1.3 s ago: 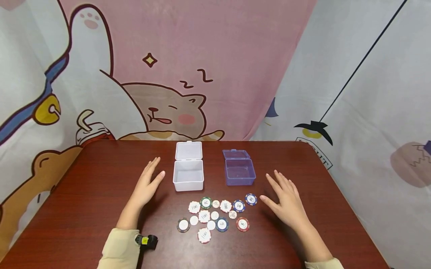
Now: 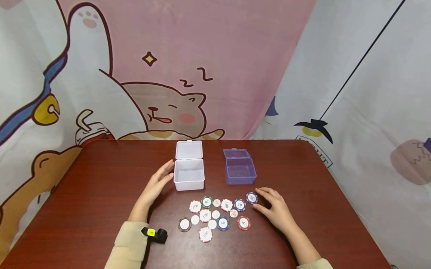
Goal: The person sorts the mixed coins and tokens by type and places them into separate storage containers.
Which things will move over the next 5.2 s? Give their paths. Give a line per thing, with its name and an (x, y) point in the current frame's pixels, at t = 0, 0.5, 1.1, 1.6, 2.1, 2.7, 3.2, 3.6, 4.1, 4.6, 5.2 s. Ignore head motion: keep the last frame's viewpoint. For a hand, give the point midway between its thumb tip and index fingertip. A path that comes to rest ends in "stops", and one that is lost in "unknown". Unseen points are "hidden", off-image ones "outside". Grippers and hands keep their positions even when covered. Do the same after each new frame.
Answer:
blue-rimmed poker chip: (252, 198) (252, 198) (251, 197) (251, 199) (253, 198) (249, 198) (241, 192) (231, 186) (218, 180) (209, 175) (200, 171)
right hand: (260, 198) (257, 198) (255, 199) (256, 201) (257, 200) (253, 200) (245, 195) (235, 189) (222, 183) (213, 177) (203, 173)

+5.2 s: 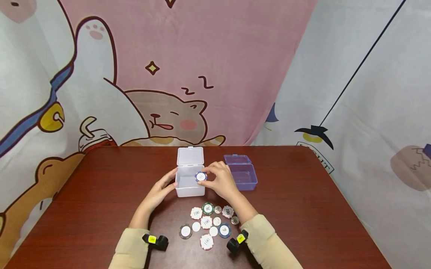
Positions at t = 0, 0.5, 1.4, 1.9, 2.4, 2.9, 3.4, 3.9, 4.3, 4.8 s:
right hand: (204, 178) (200, 176) (199, 176) (202, 181) (200, 191) (196, 206) (190, 222) (187, 233) stops

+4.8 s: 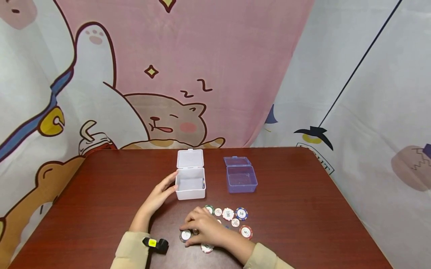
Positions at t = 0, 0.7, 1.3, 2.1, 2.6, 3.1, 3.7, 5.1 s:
black-rimmed poker chip: (186, 235) (188, 231) (190, 220) (192, 200) (193, 191) (194, 182) (196, 178) (197, 186)
right hand: (186, 239) (188, 234) (190, 222) (192, 203) (194, 193) (195, 183) (196, 179) (198, 184)

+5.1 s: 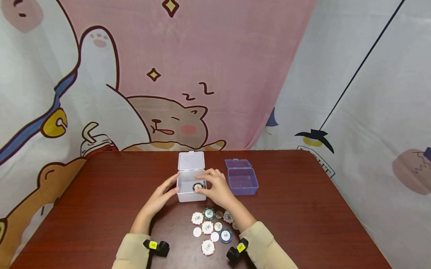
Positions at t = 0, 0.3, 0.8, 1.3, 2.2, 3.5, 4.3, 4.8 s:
white 100 poker chip: (197, 218) (197, 218) (197, 218) (197, 218) (197, 218) (197, 217) (197, 208) (198, 197)
right hand: (199, 186) (199, 193) (200, 204) (201, 214) (199, 219) (199, 218) (199, 210) (200, 199)

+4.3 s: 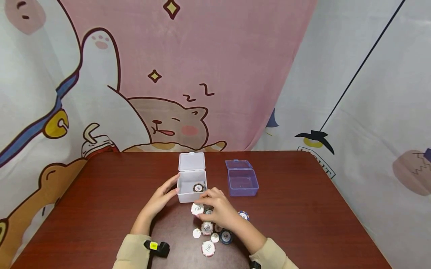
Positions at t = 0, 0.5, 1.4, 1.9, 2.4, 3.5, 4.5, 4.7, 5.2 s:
white 100 poker chip: (197, 208) (198, 198) (198, 183) (199, 181) (198, 181) (194, 189) stops
right hand: (200, 210) (200, 199) (200, 185) (201, 183) (201, 183) (206, 189) (210, 208) (211, 211) (212, 215)

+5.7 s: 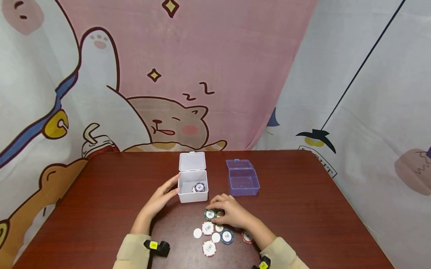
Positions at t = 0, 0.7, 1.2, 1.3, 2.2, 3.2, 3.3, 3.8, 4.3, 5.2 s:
green-rimmed poker chip: (210, 214) (210, 214) (209, 214) (209, 214) (206, 207) (199, 189) (199, 187) (197, 181) (199, 180) (199, 187)
right hand: (213, 216) (213, 217) (213, 216) (212, 215) (209, 209) (203, 190) (202, 189) (201, 184) (202, 182) (206, 192)

